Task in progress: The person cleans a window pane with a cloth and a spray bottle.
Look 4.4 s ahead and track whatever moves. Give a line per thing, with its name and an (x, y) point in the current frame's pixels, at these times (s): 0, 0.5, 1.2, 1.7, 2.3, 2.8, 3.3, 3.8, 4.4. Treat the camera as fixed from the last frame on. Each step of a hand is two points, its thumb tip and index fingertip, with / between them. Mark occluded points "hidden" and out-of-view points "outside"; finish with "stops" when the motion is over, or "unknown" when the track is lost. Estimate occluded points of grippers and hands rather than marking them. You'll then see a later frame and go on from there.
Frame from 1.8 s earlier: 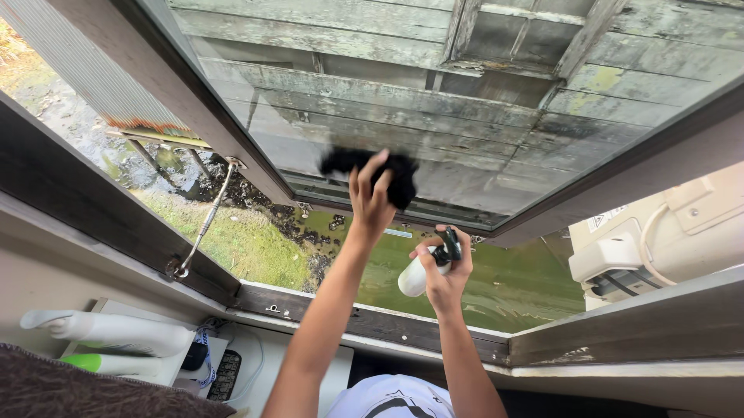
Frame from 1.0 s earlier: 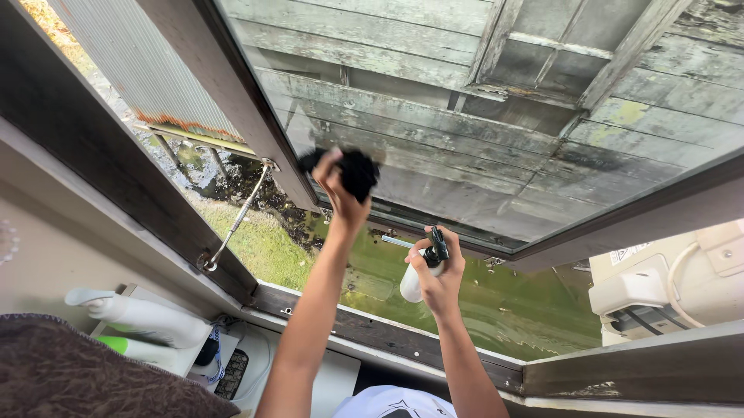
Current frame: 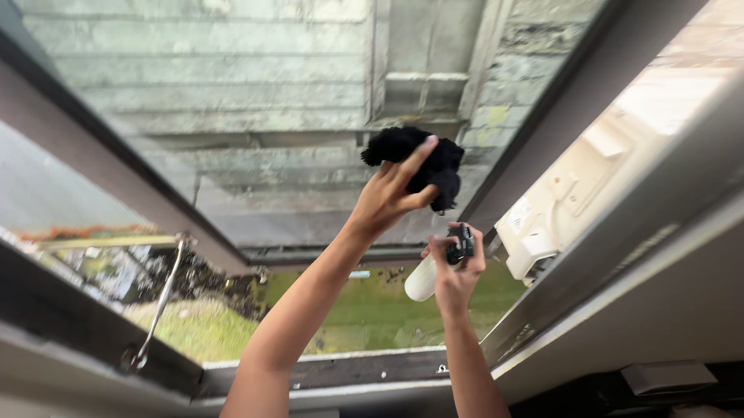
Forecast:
black cloth: (418, 160) (437, 141) (291, 175) (152, 274) (365, 183) (504, 120) (514, 114) (510, 124) (465, 100)
white spray bottle with black trigger: (436, 267) (487, 221) (408, 192) (268, 214) (417, 241) (503, 230) (487, 237) (487, 244) (469, 255)
left hand: (422, 186)/(435, 181) (444, 164)/(464, 140) (331, 173)/(309, 165) (203, 248)/(165, 256) (372, 201)/(383, 186) (501, 135)/(527, 114) (500, 138)/(534, 116) (485, 145)/(521, 129) (452, 142)/(455, 121)
right hand: (433, 237)/(448, 228) (488, 192)/(504, 181) (395, 163)/(403, 152) (235, 190)/(234, 179) (412, 211)/(423, 198) (511, 199)/(528, 192) (496, 212)/(512, 205) (495, 218)/(511, 214) (474, 231)/(489, 226)

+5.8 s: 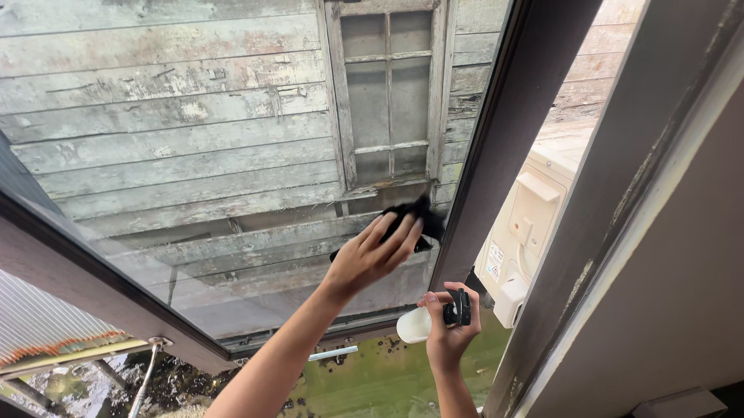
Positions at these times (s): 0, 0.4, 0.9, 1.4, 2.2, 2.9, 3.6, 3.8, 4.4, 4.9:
black cloth: (405, 224) (405, 231) (405, 222) (394, 176) (350, 261) (333, 255) (286, 240) (203, 168) (150, 155) (172, 211)
white spray bottle with black trigger: (430, 318) (428, 320) (414, 318) (408, 316) (386, 321) (376, 328) (326, 307) (316, 301) (304, 307) (301, 311)
left hand: (407, 243)/(418, 223) (404, 236)/(416, 217) (397, 231)/(411, 220) (388, 199)/(398, 183) (351, 263)/(365, 253) (338, 250)/(351, 244) (285, 237)/(290, 230) (217, 203)/(203, 191) (172, 190)/(148, 173) (185, 220)/(167, 205)
right hand: (433, 295)/(447, 286) (427, 295)/(441, 286) (406, 292)/(414, 280) (403, 292)/(412, 281) (378, 300)/(384, 288) (366, 303)/(374, 292) (313, 287)/(318, 271) (300, 281)/(306, 264) (290, 286)/(294, 268) (286, 294)/(289, 275)

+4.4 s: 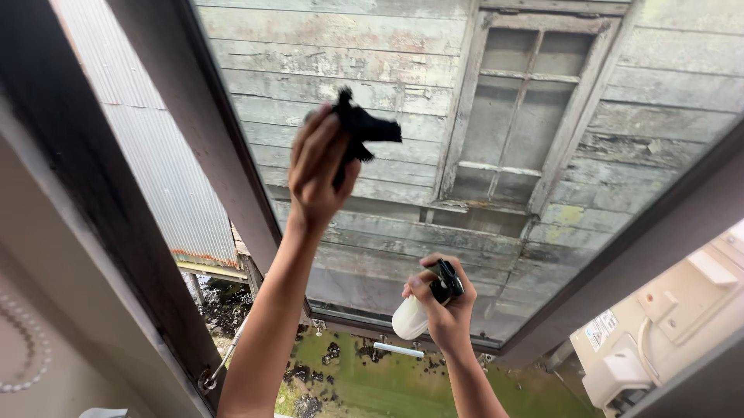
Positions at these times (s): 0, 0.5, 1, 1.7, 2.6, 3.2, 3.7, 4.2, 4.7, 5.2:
black cloth: (355, 131) (347, 181) (344, 246) (338, 259) (492, 240) (460, 271) (356, 269) (281, 306) (465, 235) (614, 171)
white spray bottle with black trigger: (423, 304) (416, 306) (411, 321) (408, 328) (526, 340) (544, 290) (429, 267) (351, 282) (491, 309) (573, 343)
left hand: (357, 164)/(349, 145) (352, 192)/(348, 175) (343, 249)/(342, 240) (344, 261)/(336, 254) (489, 249)/(500, 238) (463, 276)/(465, 269) (364, 274)/(355, 271) (290, 312)/(279, 309) (474, 248)/(482, 240) (605, 193)/(620, 190)
right hand: (416, 280)/(423, 265) (407, 286)/(414, 270) (402, 301)/(408, 286) (402, 308)/(408, 294) (529, 310)/(545, 302) (545, 258)/(553, 257) (409, 237)/(417, 232) (334, 250)/(342, 243) (504, 281)/(522, 275) (591, 319)/(612, 319)

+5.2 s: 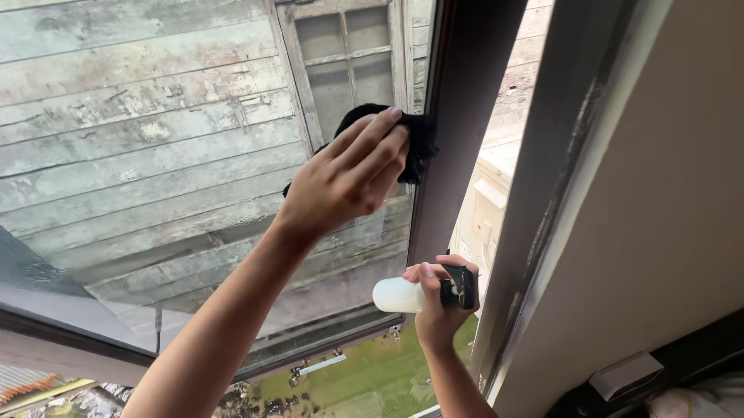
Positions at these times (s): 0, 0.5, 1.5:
black cloth: (386, 142) (400, 146) (339, 224)
white spray bottle with black trigger: (422, 294) (428, 290) (401, 302)
left hand: (389, 162)/(395, 157) (408, 160)/(417, 160) (340, 247)/(344, 239)
right hand: (428, 267)/(442, 259) (434, 268)/(448, 259) (404, 278)/(416, 268)

